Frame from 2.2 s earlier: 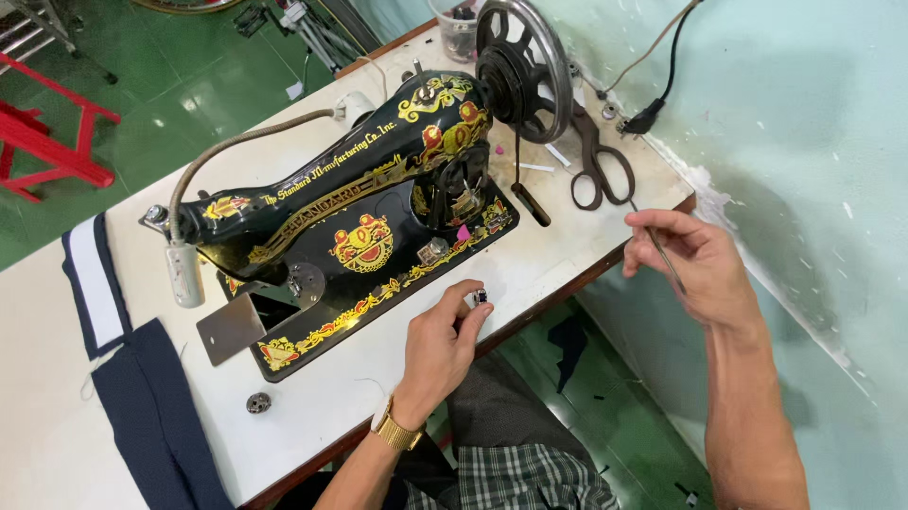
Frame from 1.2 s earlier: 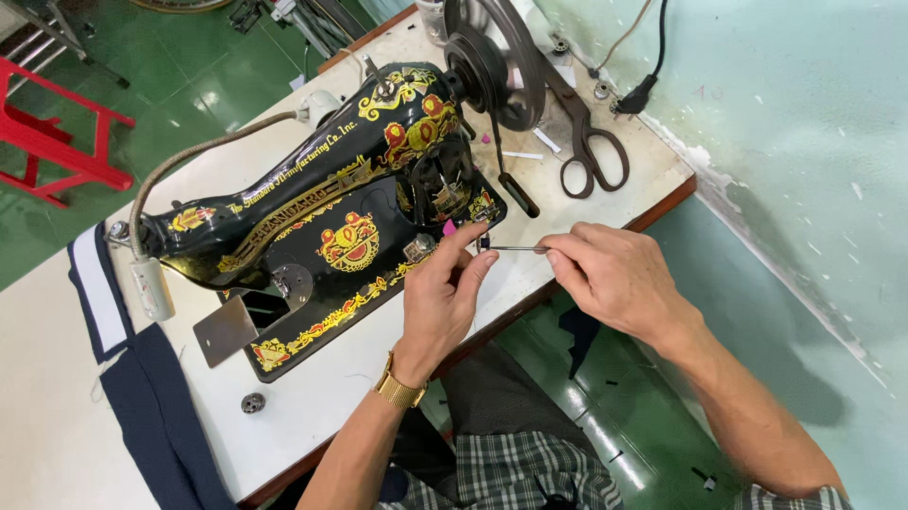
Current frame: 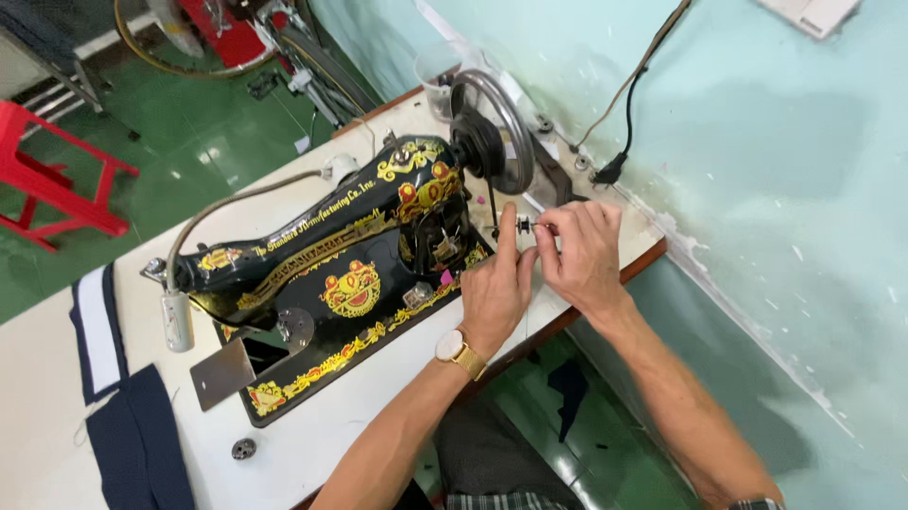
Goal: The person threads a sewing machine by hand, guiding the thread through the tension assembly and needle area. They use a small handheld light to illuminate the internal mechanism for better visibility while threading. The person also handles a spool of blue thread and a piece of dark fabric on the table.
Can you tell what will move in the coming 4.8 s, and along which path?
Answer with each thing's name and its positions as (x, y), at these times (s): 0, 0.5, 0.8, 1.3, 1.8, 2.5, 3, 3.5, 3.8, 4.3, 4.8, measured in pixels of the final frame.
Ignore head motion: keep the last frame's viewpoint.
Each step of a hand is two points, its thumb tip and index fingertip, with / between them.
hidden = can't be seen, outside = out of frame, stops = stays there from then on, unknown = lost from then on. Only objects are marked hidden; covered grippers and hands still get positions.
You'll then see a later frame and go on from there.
small metal bobbin: (524, 225) (518, 206) stops
thin metal rod tool: (538, 227) (532, 208) stops
left hand: (531, 248)/(508, 203) (523, 228)/(502, 185) (523, 225)/(504, 182) (514, 226)/(500, 183) (522, 228)/(503, 184) (512, 229)/(499, 183) (516, 231)/(502, 184) (521, 234)/(503, 185) (513, 233)/(501, 185) (522, 233)/(507, 185) (523, 235)/(507, 188)
right hand: (536, 225)/(540, 221) (528, 208)/(532, 200) (527, 206)/(534, 197) (529, 200)/(535, 194) stops

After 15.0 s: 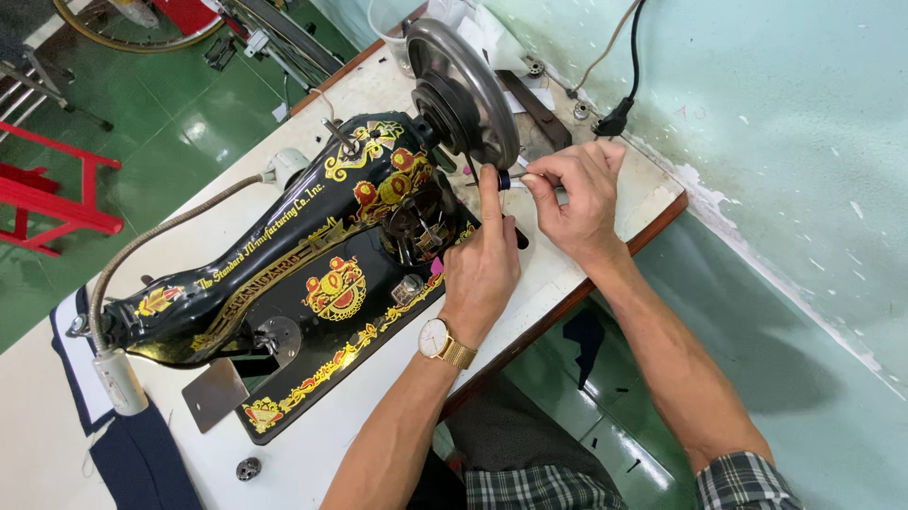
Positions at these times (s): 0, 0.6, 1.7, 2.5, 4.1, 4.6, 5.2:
small metal bobbin: (504, 180) (506, 179) (474, 257) (241, 452) hidden outside outside
thin metal rod tool: (519, 178) (521, 178) (530, 233) (516, 165) stops
left hand: (508, 222)/(484, 167) (514, 221)/(489, 167) (482, 268)/(473, 240) (282, 441)/(273, 418) unknown
right hand: (522, 173)/(529, 166) (524, 173)/(528, 165) (536, 234)/(538, 231) (488, 387)/(459, 327) unknown

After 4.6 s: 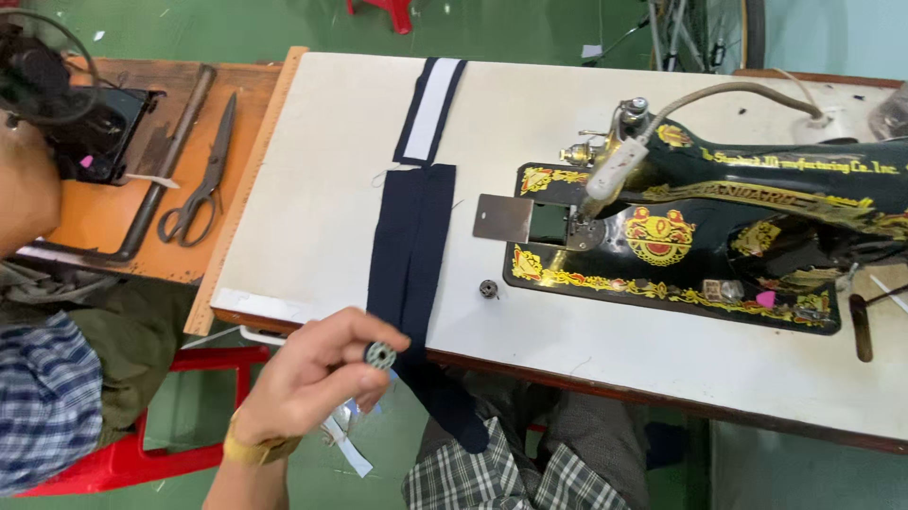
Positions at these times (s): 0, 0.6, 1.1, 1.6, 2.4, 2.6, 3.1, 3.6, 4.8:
small metal bobbin: (379, 356) (398, 202) stops
spool of blue thread: hidden (823, 386) (719, 306) (786, 273) outside outside stops
left hand: (380, 365)/(401, 344) (404, 213)/(405, 186) (460, 216)/(455, 190) (700, 311)/(692, 325) (796, 252)/(787, 265) (695, 243)/(691, 258) (643, 188)/(645, 196) (591, 124)/(598, 125) (562, 167)/(570, 171)

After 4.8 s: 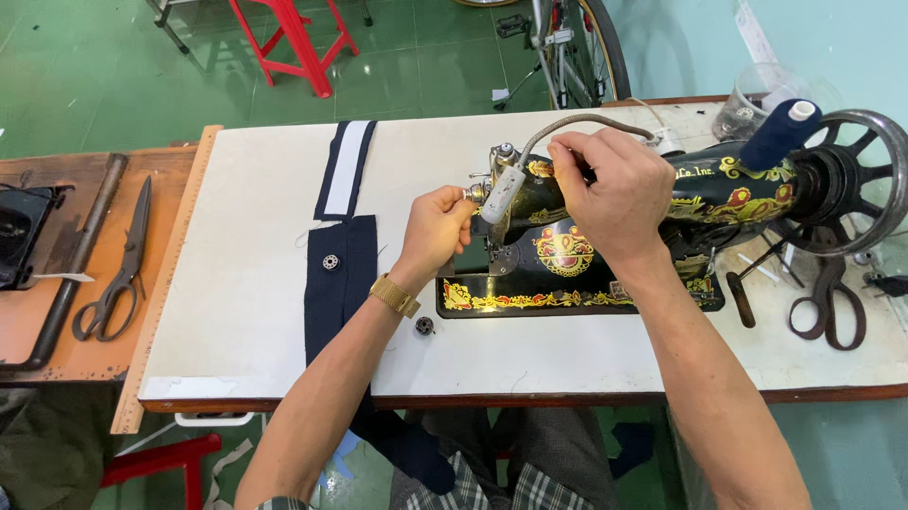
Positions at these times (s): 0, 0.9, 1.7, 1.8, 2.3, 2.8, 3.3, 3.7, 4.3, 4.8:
left hand: (469, 204)/(478, 206) (481, 228)/(491, 233) (477, 252)/(487, 255) (470, 261)/(482, 256) (487, 255)/(498, 248) (443, 170)/(453, 165) stops
right hand: (558, 141)/(558, 144) (548, 179)/(547, 179) (502, 277)/(497, 271) (507, 281)/(505, 278) (503, 253)/(510, 263) (496, 211)/(512, 220) (474, 197)/(480, 184) (476, 195)/(478, 182) stops

